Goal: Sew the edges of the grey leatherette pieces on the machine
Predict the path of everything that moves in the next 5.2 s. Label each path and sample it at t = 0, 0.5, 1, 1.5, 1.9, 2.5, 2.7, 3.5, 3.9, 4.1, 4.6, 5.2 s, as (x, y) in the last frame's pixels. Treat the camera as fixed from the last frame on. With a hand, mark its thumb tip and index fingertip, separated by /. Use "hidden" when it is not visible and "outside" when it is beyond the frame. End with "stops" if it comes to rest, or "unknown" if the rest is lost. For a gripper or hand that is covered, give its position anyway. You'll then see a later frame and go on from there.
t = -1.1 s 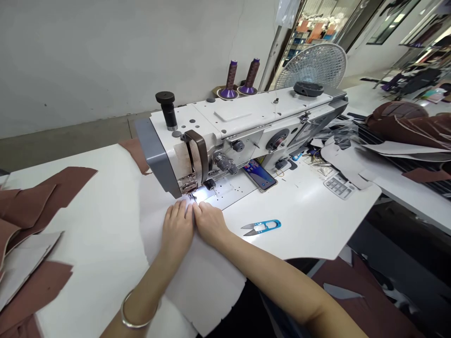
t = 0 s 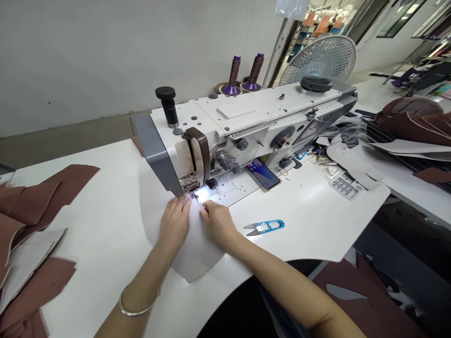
grey leatherette piece with brown reverse: (176, 223) (173, 217) (169, 211) (167, 203) (163, 196) (157, 190) (155, 189) (154, 182) (153, 173) stops
left hand: (183, 211)/(191, 200) (188, 214)/(198, 206) (187, 211)/(196, 203) (186, 210)/(194, 201) (187, 210)/(195, 201) (188, 210)/(194, 202) (186, 210)/(194, 203) (183, 209)/(191, 200) (181, 206)/(188, 196) (181, 207)/(188, 197) (179, 207)/(188, 198) (167, 195)/(164, 186)

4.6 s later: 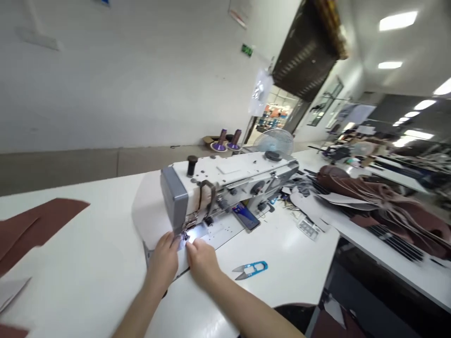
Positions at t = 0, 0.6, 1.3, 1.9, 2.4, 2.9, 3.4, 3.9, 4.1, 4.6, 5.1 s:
grey leatherette piece with brown reverse: (11, 291) (11, 291) (11, 291) outside outside (112, 277) (134, 273) (114, 283) (112, 288) stops
left hand: (171, 248)/(180, 238) (163, 233)/(161, 223) unknown
right hand: (191, 250)/(189, 250) (191, 254)/(190, 255) (193, 254)/(189, 257) (183, 274)/(177, 274) (172, 285)/(166, 286) (184, 253)/(183, 281) (199, 267)/(193, 267) (201, 253)/(198, 255) (198, 254)/(193, 256) stops

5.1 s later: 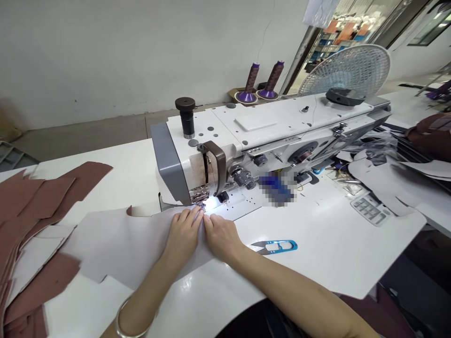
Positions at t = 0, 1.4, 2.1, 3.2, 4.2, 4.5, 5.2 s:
grey leatherette piece with brown reverse: (133, 244) (169, 209) (126, 230) (125, 197) (128, 180) (125, 180) (122, 212)
left hand: (193, 224)/(203, 214) (193, 219)/(200, 210) (190, 219)/(197, 210) (196, 222)/(202, 213) (188, 219)/(198, 207) (188, 219)/(199, 208) (189, 218)/(193, 219)
right hand: (210, 226)/(206, 225) (204, 218)/(205, 215) (208, 217)/(205, 217) (209, 222)/(206, 221) (208, 220)/(204, 217) (207, 218)/(204, 218) (204, 212)/(203, 215)

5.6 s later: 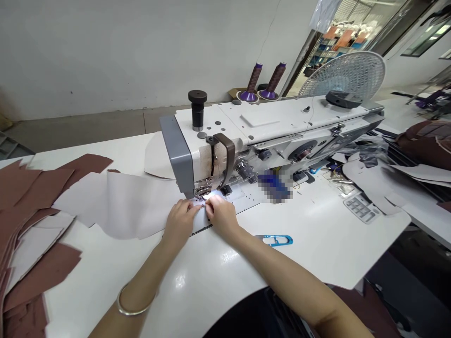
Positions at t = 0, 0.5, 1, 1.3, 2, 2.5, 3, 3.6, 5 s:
grey leatherette piece with brown reverse: (123, 203) (123, 203) (124, 203) (123, 204) (123, 204) (124, 190) (195, 283) (199, 282) (202, 274)
left hand: (194, 209)/(201, 207) (190, 211)/(200, 204) (189, 208)/(198, 202) (189, 209)/(198, 202) (189, 209)/(199, 202) (104, 208)/(120, 200) outside/(242, 337) (193, 214)/(201, 205) (195, 215)/(198, 207)
right hand: (208, 205)/(207, 208) (207, 211)/(203, 208) (206, 210)/(204, 210) (207, 211)/(203, 209) (207, 210)/(203, 209) (207, 211)/(204, 212) (205, 213)/(206, 215) (208, 217)/(205, 211) (207, 213)/(206, 216)

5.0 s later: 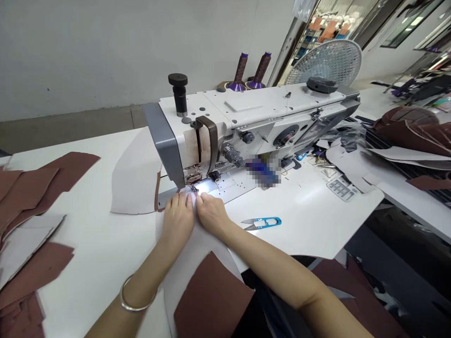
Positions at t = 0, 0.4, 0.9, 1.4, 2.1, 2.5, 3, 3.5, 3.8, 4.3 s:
grey leatherette piece with brown reverse: (197, 258) (194, 254) (191, 250) (193, 254) (190, 246) (183, 228) (175, 215) (171, 204) (169, 202) (167, 202)
left hand: (188, 205)/(190, 197) (187, 206)/(191, 197) (187, 206)/(190, 195) (189, 206)/(192, 196) (189, 204)/(191, 195) (190, 204)/(192, 194) (186, 205)/(192, 196) (183, 201)/(190, 191) (191, 204)/(200, 195) (190, 203)/(197, 195)

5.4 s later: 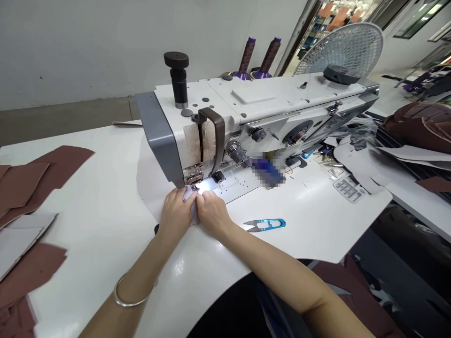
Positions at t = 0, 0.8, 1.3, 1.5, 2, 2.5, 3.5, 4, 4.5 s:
grey leatherette piece with brown reverse: (156, 183) (155, 175) (154, 173) (154, 170) (153, 162) (154, 161) (151, 160) (155, 152) (145, 150)
left hand: (187, 201)/(196, 194) (192, 203)/(195, 203) (183, 200)/(192, 190) (183, 200)/(190, 189) (182, 199)/(189, 189) (183, 200)/(190, 191) (171, 195)/(171, 192) (179, 163)/(182, 167) (58, 231)/(63, 219)

